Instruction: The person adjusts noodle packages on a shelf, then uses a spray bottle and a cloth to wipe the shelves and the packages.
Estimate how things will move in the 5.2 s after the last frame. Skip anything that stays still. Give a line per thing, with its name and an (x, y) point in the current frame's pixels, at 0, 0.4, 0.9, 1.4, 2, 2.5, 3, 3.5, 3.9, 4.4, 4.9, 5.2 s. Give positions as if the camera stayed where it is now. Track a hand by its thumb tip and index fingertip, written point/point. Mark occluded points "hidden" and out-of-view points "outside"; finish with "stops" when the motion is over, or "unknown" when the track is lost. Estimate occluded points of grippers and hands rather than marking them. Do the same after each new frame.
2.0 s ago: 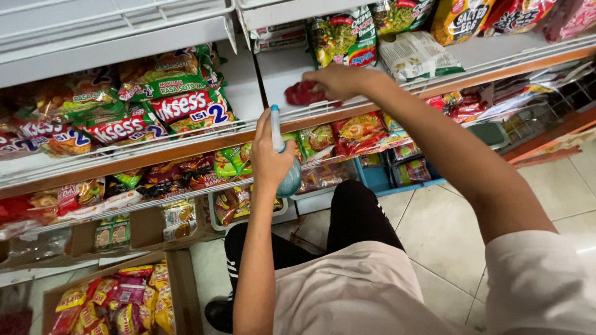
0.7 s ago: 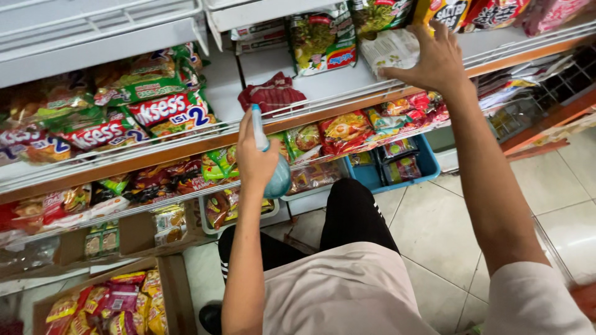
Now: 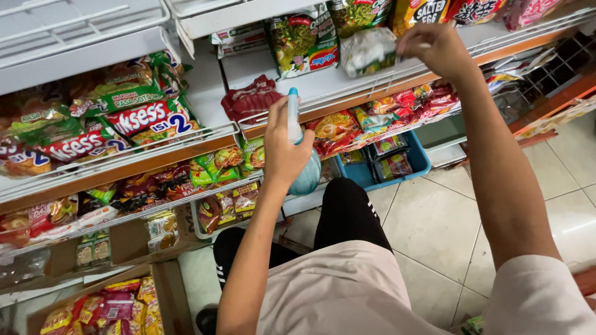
blue spray bottle: (303, 163) (311, 157) (304, 155) (331, 153) (326, 157) (310, 125) (294, 142) (289, 147) (311, 152) (356, 150) (369, 147) (366, 149)
green Indomie noodle packet: (370, 51) (374, 41) (374, 22) (385, 37) (374, 78) (373, 24) (354, 24) (349, 26) (360, 24) stops
green Indomie noodle packet: (303, 41) (303, 41) (303, 41) (303, 41) (303, 41) (303, 41) (303, 41) (303, 41) (303, 41) (301, 38) (296, 36) (288, 35)
left hand: (306, 129)/(297, 98) (318, 122)/(310, 92) (308, 120)/(301, 95) (335, 120)/(341, 83) (336, 128)/(350, 104) (306, 89)/(307, 55) (293, 111)/(297, 84) (287, 113)/(286, 82) (317, 125)/(310, 94) (300, 59)/(262, 27) (296, 51)/(247, 31) (283, 41)/(258, 14)
right hand: (399, 51)/(399, 44) (381, 1)/outside (379, 47)/outside (393, 43)/(388, 31) (392, 106)/(417, 36) (391, 36)/outside (372, 36)/outside (367, 38)/outside (309, 180)/(310, 121) (343, 170)/(365, 126) (356, 167)/(373, 125) (353, 169)/(372, 126)

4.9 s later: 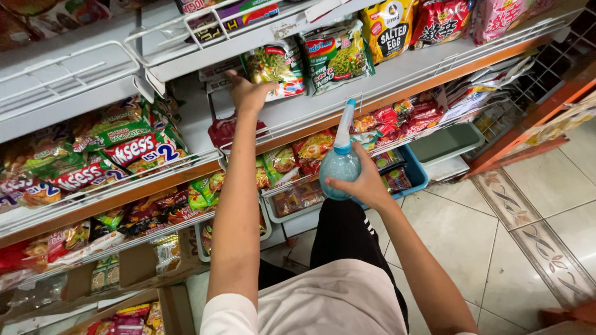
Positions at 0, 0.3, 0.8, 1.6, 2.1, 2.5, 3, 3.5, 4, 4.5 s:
blue spray bottle: (341, 164) (339, 167) (335, 170) (334, 172) (331, 170) (239, 199) (213, 193) (235, 192) (239, 191) (243, 187)
dark red cloth: (228, 131) (228, 131) (228, 131) (228, 131) (228, 131) (228, 131) (194, 131) (255, 118) (247, 123) (260, 115)
green Indomie noodle packet: (276, 70) (267, 70) (284, 78) (269, 67) stops
left hand: (276, 83)/(232, 69) (261, 75)/(239, 54) (262, 78)/(284, 35) (301, 76)/(298, 43) (328, 154)/(313, 118) (241, 173)/(222, 136) (210, 170)/(191, 140) (241, 166)/(230, 138) (241, 168)/(236, 145) (242, 164)/(238, 143)
right hand: (328, 183)/(345, 143) (327, 185)/(345, 145) (324, 189)/(336, 153) (323, 190)/(339, 152) (320, 184)/(339, 145) (239, 212)/(231, 168) (206, 145)/(208, 132) (266, 109)/(269, 106) (250, 115)/(259, 113) (253, 123)/(275, 112)

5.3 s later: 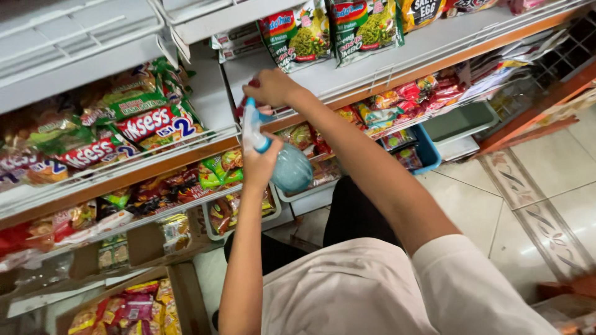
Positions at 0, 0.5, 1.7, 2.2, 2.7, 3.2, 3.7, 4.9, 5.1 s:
blue spray bottle: (285, 163) (297, 164) (393, 129) (393, 129) (397, 127) (394, 131) (395, 131) (342, 138) (349, 137)
dark red cloth: (250, 95) (346, 76) (446, 35) (454, 38) (478, 36) (462, 41) (481, 34) (521, 48) (497, 53)
left hand: (279, 136)/(255, 98) (301, 138)/(285, 93) (412, 96)/(410, 62) (414, 104)/(416, 81) (422, 99)/(420, 72) (420, 103)/(416, 82) (420, 102)/(416, 79) (351, 112)/(350, 83) (355, 109)/(347, 71)
right hand: (244, 88)/(258, 89) (338, 72)/(346, 68) (456, 40)/(458, 20) (472, 34)/(475, 21) (488, 31)/(507, 23) (467, 39)/(473, 27) (477, 36)/(506, 25) (513, 47)/(537, 33) (482, 61)/(506, 49)

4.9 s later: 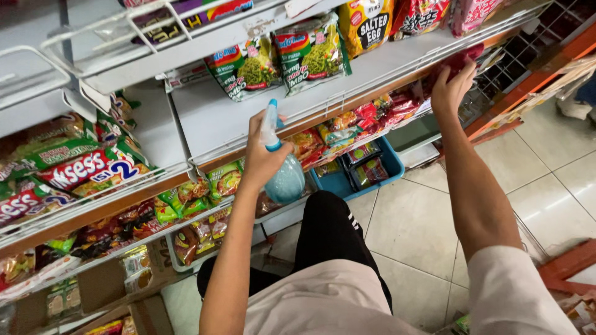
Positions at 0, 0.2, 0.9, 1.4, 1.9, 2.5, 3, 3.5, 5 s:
blue spray bottle: (282, 172) (288, 172) (279, 167) (209, 207) (168, 233) (168, 234) (168, 235) (169, 237) (179, 228)
dark red cloth: (454, 63) (433, 69) (358, 95) (337, 102) (251, 135) (206, 154) (296, 119) (195, 160) (268, 130)
left hand: (289, 144)/(284, 116) (292, 143)/(279, 105) (286, 141)/(276, 109) (209, 178)/(184, 145) (164, 210)/(127, 174) (167, 208)/(153, 192) (171, 205)/(153, 191) (172, 207)/(156, 193) (180, 198)/(160, 186)
right hand: (445, 66)/(464, 53) (419, 79)/(438, 68) (341, 109)/(367, 91) (326, 114)/(337, 94) (252, 158)/(245, 143) (214, 173)/(199, 152) (303, 134)/(290, 120) (212, 175)/(188, 163) (275, 143)/(264, 133)

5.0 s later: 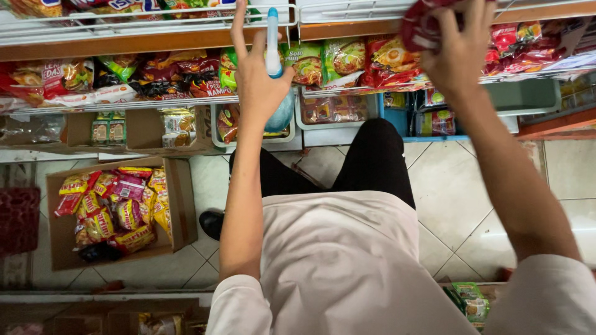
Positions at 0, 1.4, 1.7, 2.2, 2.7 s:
blue spray bottle: (277, 100) (279, 104) (276, 105) (274, 106) (254, 125)
dark red cloth: (430, 22) (569, 24) (459, 24) (301, 31) (444, 24)
left hand: (289, 67)/(277, 42) (285, 72)/(285, 49) (285, 72)/(281, 50) (284, 74)/(277, 50) (256, 98)/(247, 66)
right hand: (424, 44)/(427, 24) (552, 36)/(556, 17) (468, 33)/(470, 15) (328, 45)/(316, 20) (453, 40)/(464, 5)

